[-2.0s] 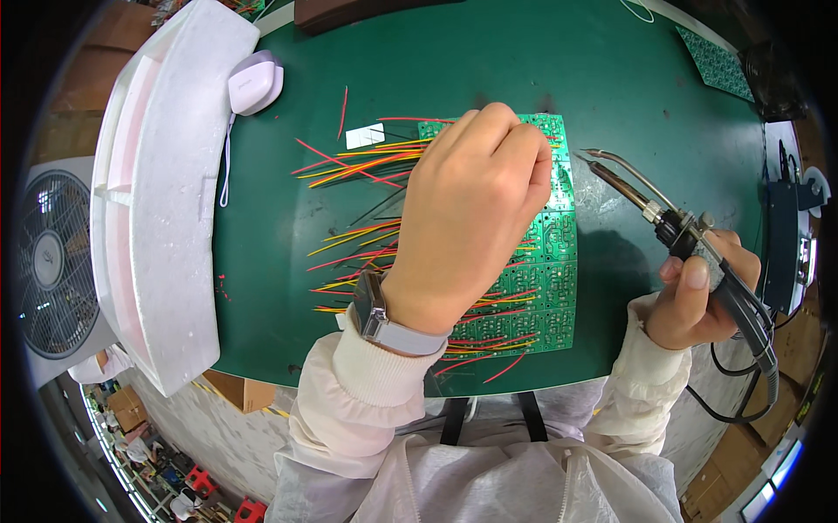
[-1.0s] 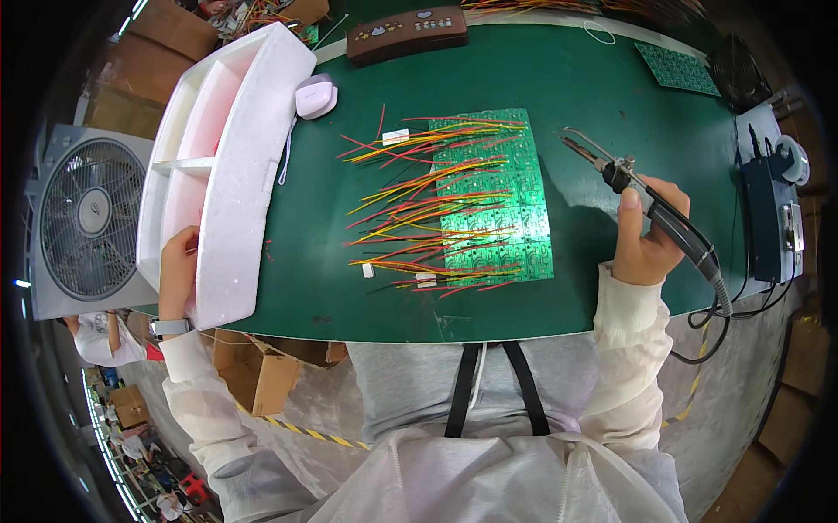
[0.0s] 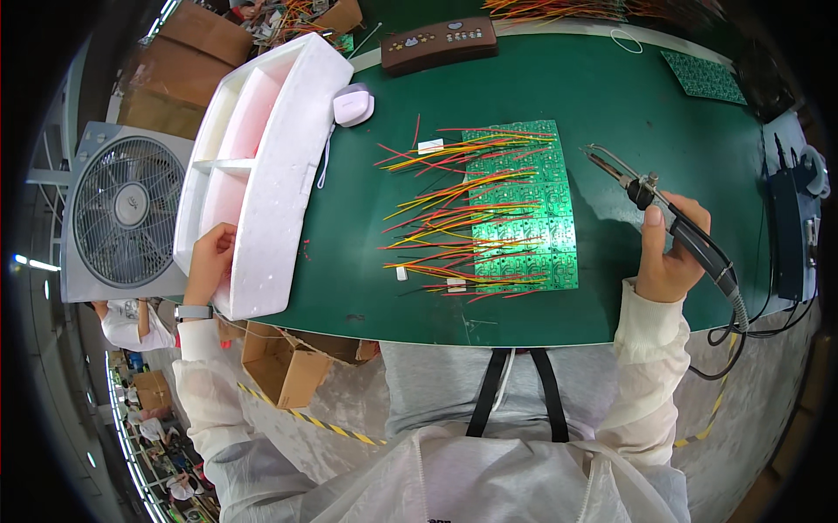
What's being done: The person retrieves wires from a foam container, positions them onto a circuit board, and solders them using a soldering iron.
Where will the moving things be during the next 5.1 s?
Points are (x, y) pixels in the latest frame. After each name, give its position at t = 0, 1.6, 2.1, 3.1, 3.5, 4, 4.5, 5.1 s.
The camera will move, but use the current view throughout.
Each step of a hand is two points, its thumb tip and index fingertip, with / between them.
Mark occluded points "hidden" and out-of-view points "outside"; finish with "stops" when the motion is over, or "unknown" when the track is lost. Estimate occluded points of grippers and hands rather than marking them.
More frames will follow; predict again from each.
soldering iron with solder feed tube: (649, 199) (653, 196) (651, 197) (651, 197) (652, 196) (650, 198) (648, 198) (649, 216)
short red wire: hidden hidden hidden hidden hidden hidden (426, 216) (552, 179)
left hand: (237, 246)/(240, 236) (346, 261)/(343, 247) (412, 285)/(417, 275) (360, 245)/(357, 236) (408, 249)/(411, 234) (402, 247)/(402, 234) (417, 226)/(414, 219) (538, 179)/(537, 172)
right hand: (647, 208)/(665, 196) (657, 205)/(669, 195) (656, 205)/(667, 195) (654, 204)/(665, 196) (653, 205)/(666, 195) (650, 206)/(664, 195) (651, 208)/(665, 199) (656, 212)/(661, 213)

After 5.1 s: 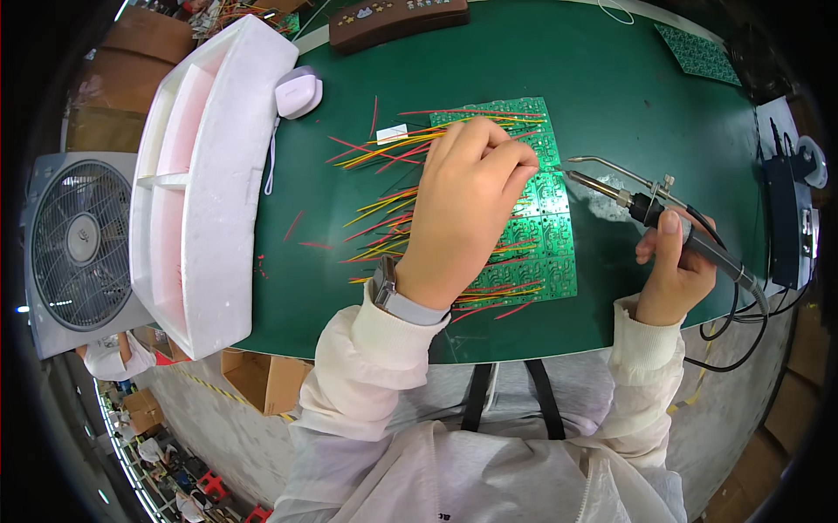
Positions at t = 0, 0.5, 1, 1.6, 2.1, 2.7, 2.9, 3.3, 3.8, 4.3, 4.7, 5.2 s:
soldering iron with solder feed tube: (653, 213) (654, 212) (652, 214) (650, 216) (652, 209) (649, 214) (644, 217) (648, 217) (645, 214) (665, 213) (667, 218) (662, 247)
short red wire: (541, 170) (544, 172) (543, 171) (544, 171) (548, 172) hidden hidden hidden hidden hidden (518, 174) (518, 174)
short red wire: (314, 245) (314, 245) (314, 245) (314, 245) (314, 245) (314, 245) (314, 245) (314, 245) (314, 245) (314, 245) (314, 245) (484, 229)

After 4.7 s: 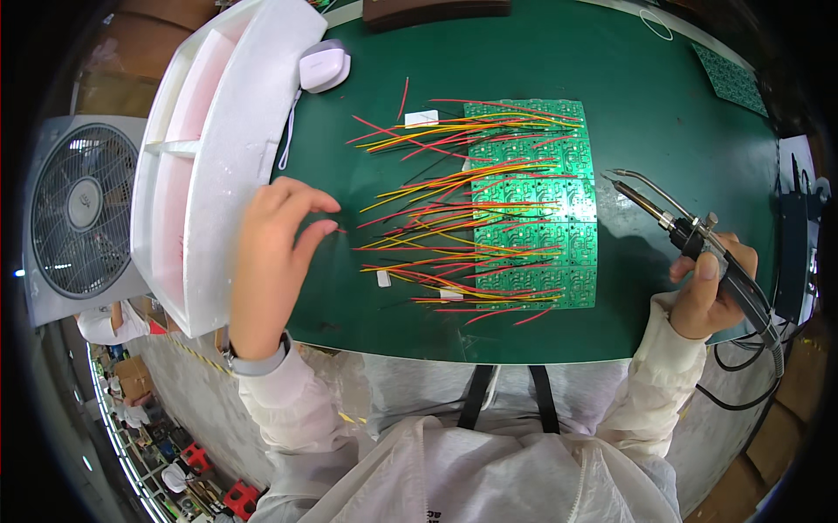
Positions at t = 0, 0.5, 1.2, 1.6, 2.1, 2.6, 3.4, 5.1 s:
soldering iron with solder feed tube: (693, 241) (682, 267) (677, 275) (676, 274) (673, 273) (673, 278) (658, 306) (664, 291)
short red wire: (335, 230) (519, 228) (579, 220) (580, 221) (580, 220) (581, 220) hidden hidden
left hand: (328, 224)/(325, 208) (495, 232)/(497, 219) (560, 224)/(566, 217) (562, 225)/(568, 219) (562, 224)/(570, 219) (562, 225)/(572, 217) (553, 232)/(568, 225) (562, 227)/(571, 222)
right hand: (709, 255)/(709, 244) (703, 268)/(695, 269) (698, 275)/(691, 280) (696, 274)/(689, 276) (694, 274)/(687, 277) (692, 280)/(688, 278) (645, 326)/(678, 298) (676, 305)/(683, 284)

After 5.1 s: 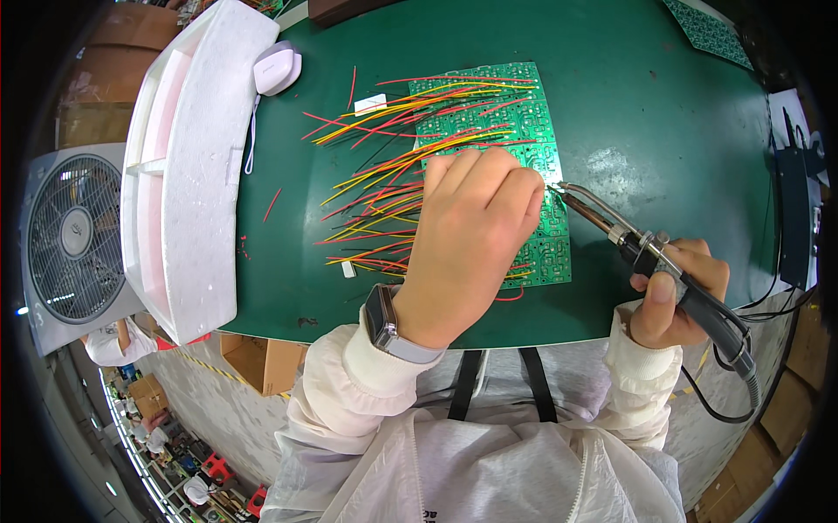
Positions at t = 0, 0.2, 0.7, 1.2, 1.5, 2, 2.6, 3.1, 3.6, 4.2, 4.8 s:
soldering iron with solder feed tube: (649, 260) (663, 260) (716, 216) (678, 234) (690, 255) (661, 294) (653, 291) (655, 291) (657, 298) stops
short red wire: (272, 205) (272, 205) (272, 205) (474, 244) (505, 240) (548, 234) stops
left hand: (527, 198)/(534, 190) (528, 197)/(535, 190) (285, 204)/(274, 188) (443, 247)/(447, 238) (516, 245)/(524, 234) stops
right hand: (662, 275)/(672, 250) (670, 277)/(685, 254) (722, 259)/(724, 230) (699, 255)/(690, 227) (698, 282)/(699, 248) (669, 309)/(679, 287) (659, 304)/(672, 288) (647, 310)/(675, 280) (639, 318)/(674, 286) stops

